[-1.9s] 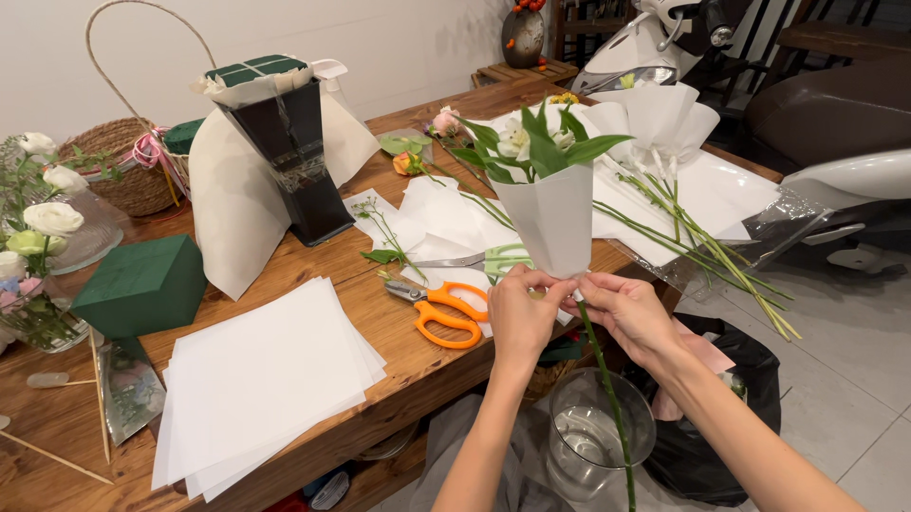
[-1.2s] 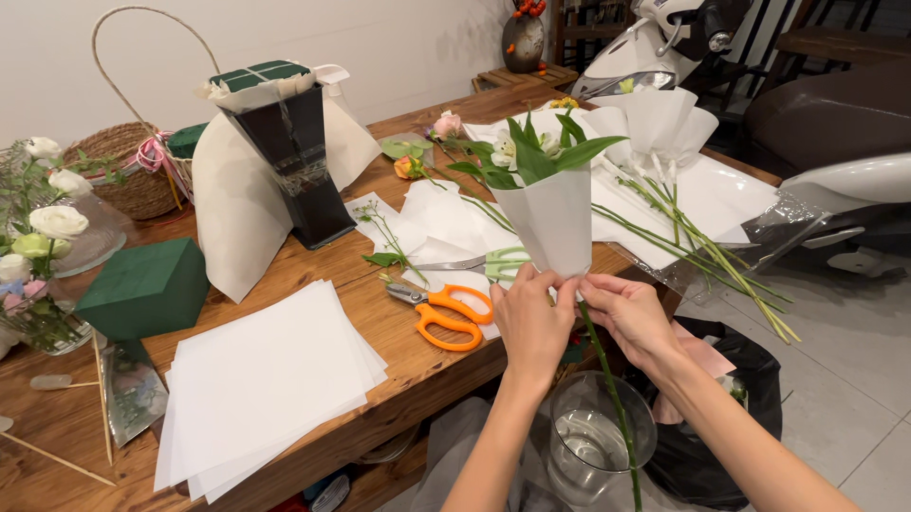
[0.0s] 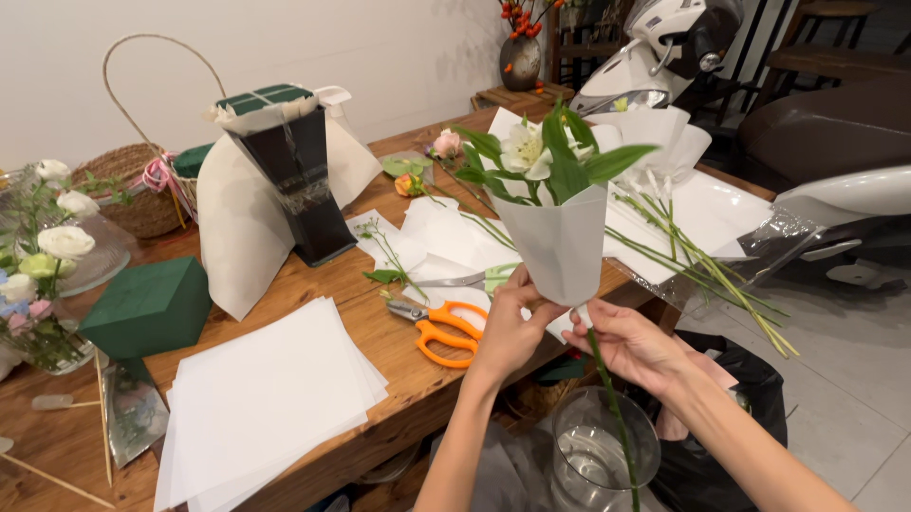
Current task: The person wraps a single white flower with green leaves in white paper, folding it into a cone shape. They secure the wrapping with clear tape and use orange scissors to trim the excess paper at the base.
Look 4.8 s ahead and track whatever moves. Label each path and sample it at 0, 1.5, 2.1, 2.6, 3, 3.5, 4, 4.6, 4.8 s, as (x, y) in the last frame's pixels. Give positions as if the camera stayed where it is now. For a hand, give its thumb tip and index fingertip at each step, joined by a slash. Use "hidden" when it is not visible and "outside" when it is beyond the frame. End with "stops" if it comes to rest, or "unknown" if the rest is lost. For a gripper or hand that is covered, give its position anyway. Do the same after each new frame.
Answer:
white flower wrapped in a paper cone: (559, 246) (543, 227) (612, 199) (608, 205) (590, 212) (579, 214) (564, 202) (579, 196) (579, 187)
small roll of clear tape: hidden hidden (616, 288) (538, 275) (531, 278) (541, 280) (532, 278) (556, 283) (547, 282)
left hand: (574, 304)/(578, 295) (626, 280)/(621, 277) (632, 276)/(624, 284) (580, 280)/(554, 291) (565, 283)/(568, 273) (592, 280)/(575, 263) (584, 273)/(577, 265) (606, 284)/(608, 266) (597, 268)/(591, 265)
right hand: (585, 307)/(572, 307) (576, 301)/(573, 300) (620, 271)/(615, 259) (620, 273)/(607, 272) (602, 282)/(586, 278) (593, 279)/(579, 276) (595, 276)/(573, 276) (611, 283)/(607, 312) (611, 273)/(574, 286)

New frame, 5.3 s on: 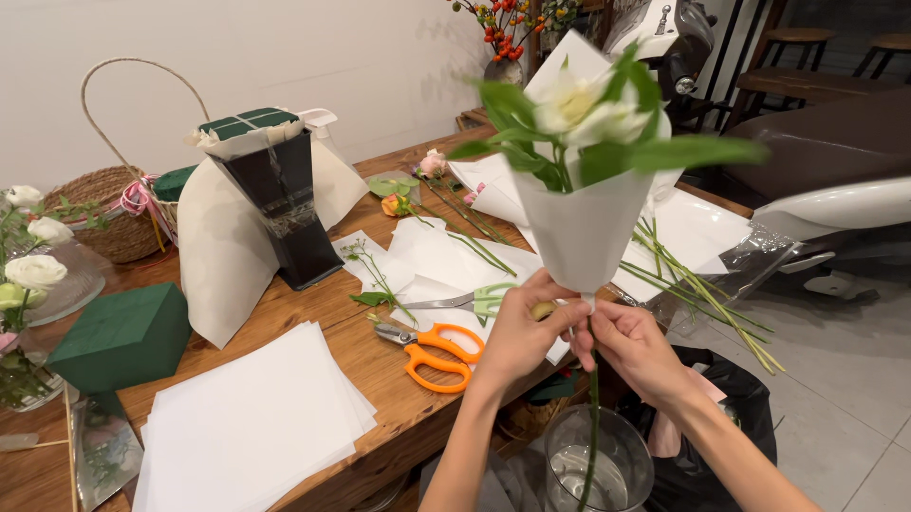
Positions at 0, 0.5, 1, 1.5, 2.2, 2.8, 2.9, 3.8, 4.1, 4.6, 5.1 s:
white flower wrapped in a paper cone: (582, 229) (606, 211) (699, 209) (688, 186) (678, 194) (650, 206) (661, 203) (662, 186) (629, 176) (621, 182) (635, 185)
small roll of clear tape: (542, 310) (565, 307) (588, 311) (569, 304) (574, 306) (584, 313) (582, 309) (564, 294) (566, 289) (566, 296) (572, 295)
left hand: (594, 306)/(596, 293) (612, 303)/(595, 298) (614, 325)/(585, 323) (638, 316)/(586, 333) (616, 309)/(586, 318) (619, 308)/(596, 320) (626, 304)/(601, 316) (589, 283)/(572, 291) (589, 280)/(582, 284) (595, 285)/(582, 294) (601, 291)/(582, 299)
right hand: (587, 309)/(569, 324) (603, 297)/(594, 281) (633, 307)/(627, 283) (633, 289)/(614, 294) (637, 288)/(627, 282) (612, 287)/(614, 287) (616, 286)/(616, 282) (594, 287)/(603, 273) (602, 281)/(602, 267) (596, 269)/(590, 269) (610, 267)/(591, 268)

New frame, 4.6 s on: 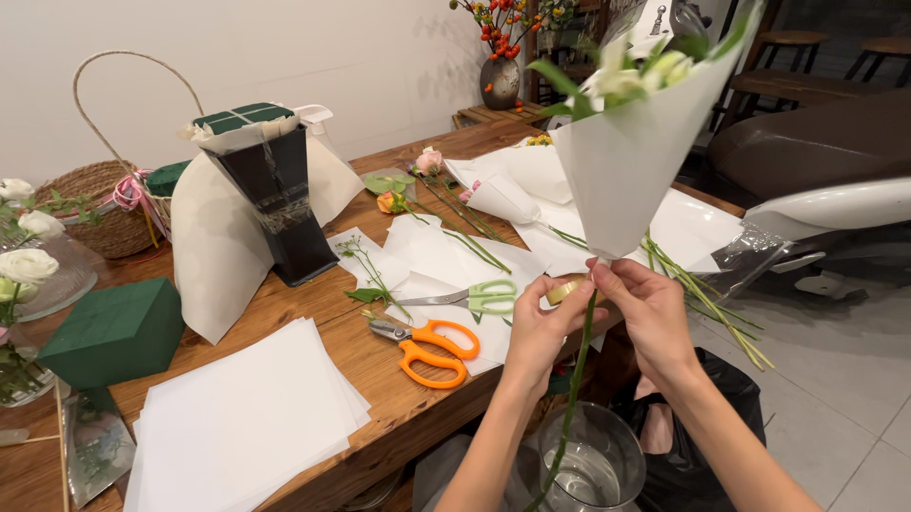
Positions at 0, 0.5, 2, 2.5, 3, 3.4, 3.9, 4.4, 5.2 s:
white flower wrapped in a paper cone: (619, 178) (633, 182) (621, 155) (602, 160) (499, 115) (365, 96) (327, 293) (334, 276) (340, 272)
small roll of clear tape: (564, 292) (569, 291) (554, 283) (555, 283) (480, 331) (422, 368) (353, 413) (340, 382) (340, 382)
orange-handled scissors: (426, 347) (426, 347) (426, 347) (426, 347) (426, 347) (426, 347) (426, 347) (415, 355) (381, 431)
left hand: (593, 281)/(579, 289) (599, 286)/(580, 294) (584, 272)/(570, 279) (587, 273)/(558, 274) (507, 245)/(498, 233) (379, 185)/(393, 190) (332, 389)/(328, 388) (324, 359)/(323, 360) (324, 347)/(318, 350)
right hand: (593, 264)/(588, 264) (608, 263)/(589, 264) (593, 257)/(587, 250) (587, 262)/(586, 259) (504, 224)/(506, 216) (367, 217)/(364, 178) (357, 429)/(356, 408) (427, 372)/(426, 333) (386, 361)/(348, 437)

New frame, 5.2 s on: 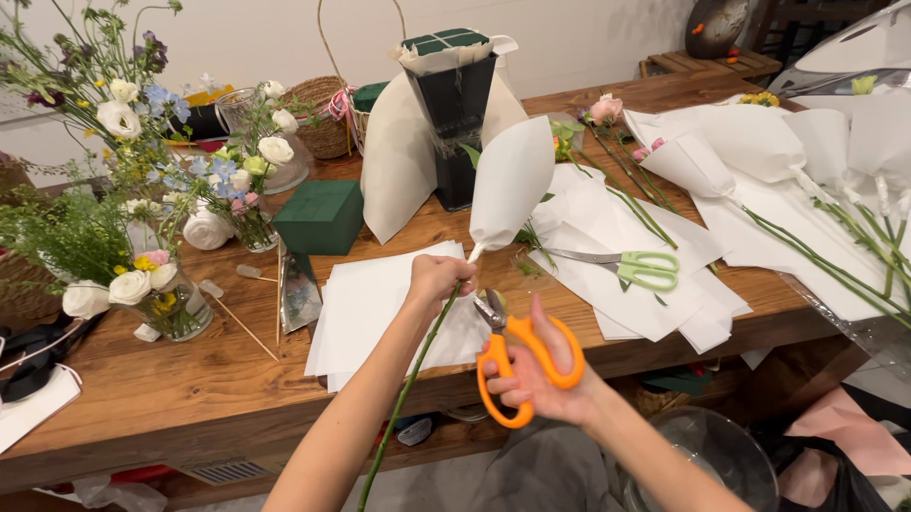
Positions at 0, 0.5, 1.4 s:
white flower wrapped in a paper cone: (505, 203) (496, 201) (587, 110)
orange-handled scissors: (520, 356) (496, 341) (550, 313)
left hand: (475, 270)/(470, 271) (472, 272)/(470, 269) (562, 236)/(559, 229)
right hand: (536, 296)/(488, 351) (519, 286)/(469, 332) (552, 299)/(557, 284)

